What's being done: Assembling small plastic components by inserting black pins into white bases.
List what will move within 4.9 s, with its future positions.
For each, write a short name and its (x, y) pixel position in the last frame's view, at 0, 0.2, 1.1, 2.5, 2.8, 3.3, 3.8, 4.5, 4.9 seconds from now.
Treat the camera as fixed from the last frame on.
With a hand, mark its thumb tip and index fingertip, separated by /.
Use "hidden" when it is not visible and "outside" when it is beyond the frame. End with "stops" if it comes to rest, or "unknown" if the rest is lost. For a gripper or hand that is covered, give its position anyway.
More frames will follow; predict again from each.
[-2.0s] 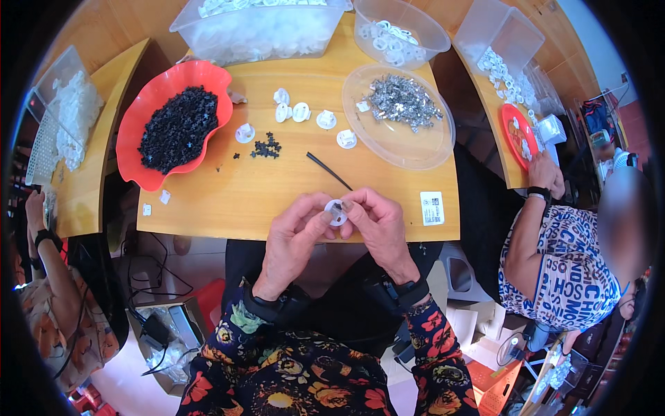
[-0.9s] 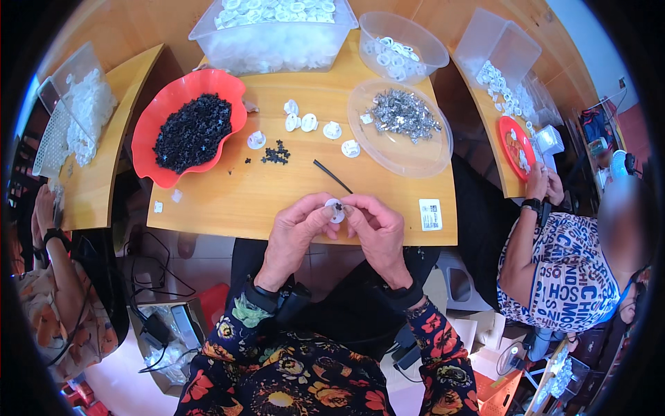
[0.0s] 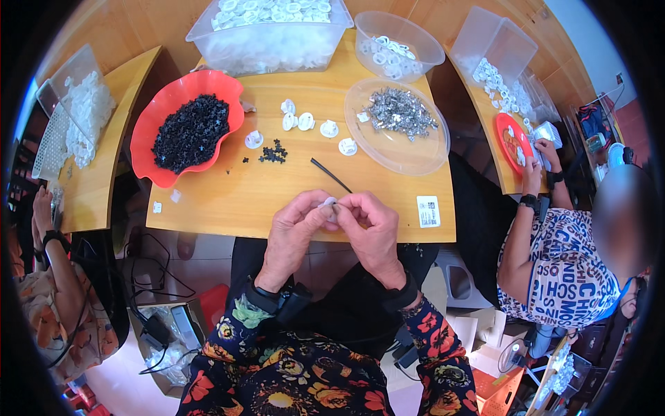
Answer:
white round plastic base: (329, 211) (330, 211) (323, 205) (332, 203) (332, 212) (357, 141) hidden hidden hidden
white round plastic base: (348, 147) (348, 147) (348, 147) (348, 147) (348, 147) (348, 147) (348, 147) (321, 186) (326, 204)
left hand: (328, 209)/(333, 201) (327, 210)/(334, 201) (309, 200)/(324, 193) (322, 193)/(336, 186) (324, 200)/(334, 188) (308, 188)/(324, 184) (318, 203)/(331, 197) (310, 187)/(324, 180) (322, 201)/(326, 197)
right hand: (339, 208)/(343, 206) (340, 211)/(342, 209) (327, 218)/(331, 196) (332, 219)/(337, 191) (331, 225)/(334, 199) (354, 156)/(361, 142) (371, 86)/(370, 85) (331, 193)/(326, 174) (337, 204)/(335, 193)

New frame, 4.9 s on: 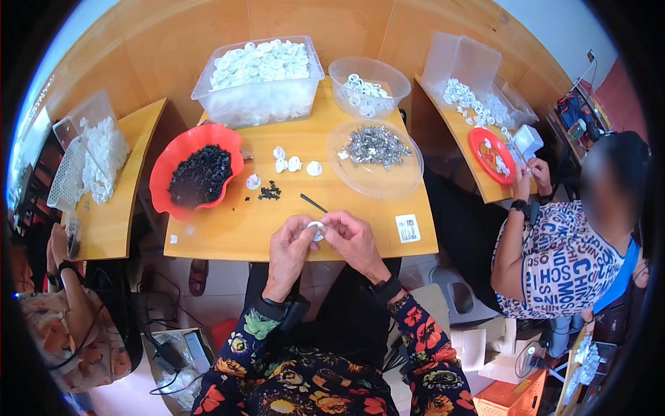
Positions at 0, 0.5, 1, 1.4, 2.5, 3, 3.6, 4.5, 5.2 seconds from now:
white round plastic base: (316, 231) (317, 236) (324, 232) (314, 233) (314, 238) (309, 231) (313, 230) (313, 229) (295, 227)
small metal clip: hidden hidden hidden hidden hidden hidden hidden (360, 178) (343, 221)
left hand: (313, 228)/(316, 225) (303, 228)/(315, 227) (313, 224)/(318, 219) (311, 226)/(317, 224) (302, 233)/(311, 230) (300, 227)/(310, 224) (302, 226)/(310, 222) (301, 224)/(310, 221) (282, 223)/(293, 221)
right hand: (325, 230)/(323, 221) (325, 228)/(323, 226) (328, 229)/(327, 229) (324, 231)/(326, 233) (313, 201)/(316, 201) (383, 161)/(377, 156) (377, 170)/(375, 165) (362, 183)/(361, 180) (349, 221)/(346, 215)

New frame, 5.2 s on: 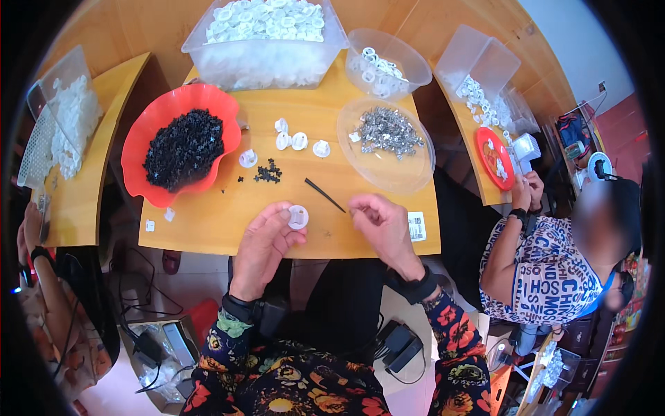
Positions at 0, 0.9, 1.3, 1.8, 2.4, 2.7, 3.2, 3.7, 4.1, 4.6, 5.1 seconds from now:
white round plastic base: (297, 216) (305, 223) (310, 225) (315, 227) (313, 224) (314, 225) (317, 224) (319, 228) (316, 235) (315, 238) (308, 228)
small metal clip: (351, 212) (320, 222) (320, 222) (316, 226) hidden hidden hidden hidden hidden hidden hidden
left hand: (284, 211)/(295, 208) (290, 215)/(300, 211) (296, 218)/(308, 215) (302, 222)/(312, 216) (302, 221)/(312, 215) (300, 222)/(314, 217) (304, 224)/(316, 216) (304, 220)/(318, 221) (300, 219)/(318, 226) (305, 221)/(321, 225) (291, 219)/(310, 218)
right hand: (358, 213)/(354, 206) (327, 230)/(322, 219) (326, 229)/(323, 219) (325, 230)/(323, 223) (317, 226)/(320, 225) (319, 226)/(322, 224) (318, 225)/(322, 226) (330, 223)/(332, 228) (329, 229)/(325, 224) (325, 244)/(324, 227) (322, 212)/(318, 201)

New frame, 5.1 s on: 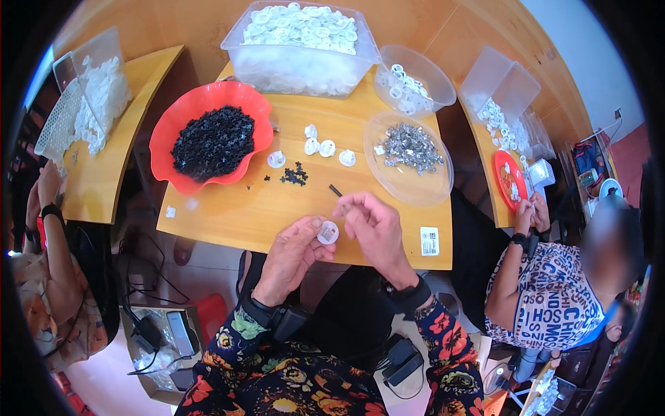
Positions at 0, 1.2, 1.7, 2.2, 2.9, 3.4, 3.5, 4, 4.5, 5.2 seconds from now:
white round plastic base: (327, 232) (313, 233) (305, 227) (320, 225) (324, 233) (325, 234) (324, 234) (327, 235) (326, 234) (334, 239)
small black pin: hidden (329, 211) (331, 213) (333, 214) (325, 225) hidden hidden hidden hidden (332, 234)
left hand: (312, 221)/(330, 223) (300, 224)/(317, 224) (290, 218)/(307, 219) (304, 219)/(321, 217) (309, 219)/(328, 225) (314, 218)/(331, 228) (314, 220)/(331, 229) (317, 222)/(334, 233) (316, 221)/(335, 231) (323, 227)/(339, 229)
right hand: (343, 218)/(340, 207) (351, 214)/(351, 214) (332, 214)/(335, 215) (340, 212)/(340, 211) (335, 225)/(336, 225) (334, 226)/(336, 225) (334, 226)/(336, 226) (336, 227)/(337, 225) (339, 238)/(336, 226) (347, 246)/(343, 232)

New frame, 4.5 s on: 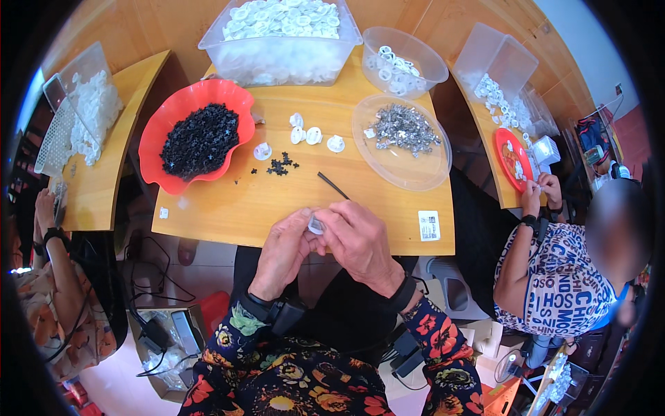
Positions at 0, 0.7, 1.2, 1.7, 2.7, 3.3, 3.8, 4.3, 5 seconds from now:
white round plastic base: (316, 224) (325, 228) (326, 227) (324, 228) (347, 199) hidden hidden hidden hidden
white round plastic base: (336, 144) (336, 144) (336, 144) (336, 144) (336, 144) (334, 143) (314, 201) (327, 211) (325, 219)
left hand: (305, 211)/(325, 220) (312, 217)/(331, 218) (312, 213)/(330, 219) (314, 218)/(323, 206) (314, 204)/(328, 204) (321, 216)/(333, 210) (306, 198)/(319, 193) (310, 205)/(320, 203) (313, 205)/(322, 204)
right hand: (330, 228)/(324, 214) (339, 235)/(333, 221) (329, 241)/(336, 222) (326, 244)/(335, 215) (346, 207)/(348, 192) (343, 144)/(341, 133) (324, 209)/(321, 194) (336, 208)/(334, 209) (333, 211)/(334, 215)

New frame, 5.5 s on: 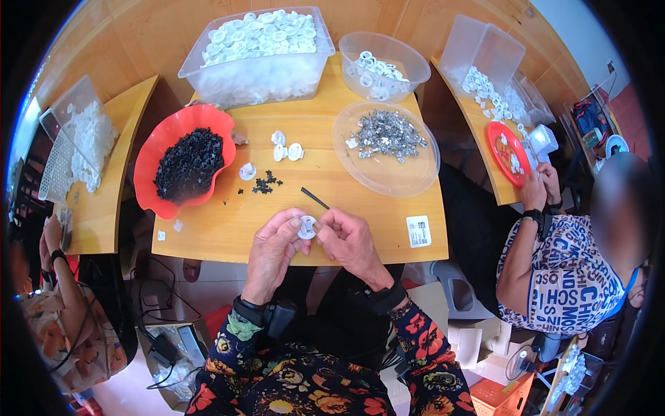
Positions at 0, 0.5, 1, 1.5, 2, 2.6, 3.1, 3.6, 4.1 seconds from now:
small metal clip: hidden hidden hidden hidden hidden (317, 229) (302, 220) (305, 222) (307, 225)
right hand: (318, 227)/(321, 234) (318, 230)/(322, 240) (383, 158)/(376, 153) (392, 159)/(387, 153) (374, 156)/(371, 155) (324, 231)/(327, 229) (310, 223)/(317, 223) (307, 226)/(313, 224) (313, 227)/(321, 227)

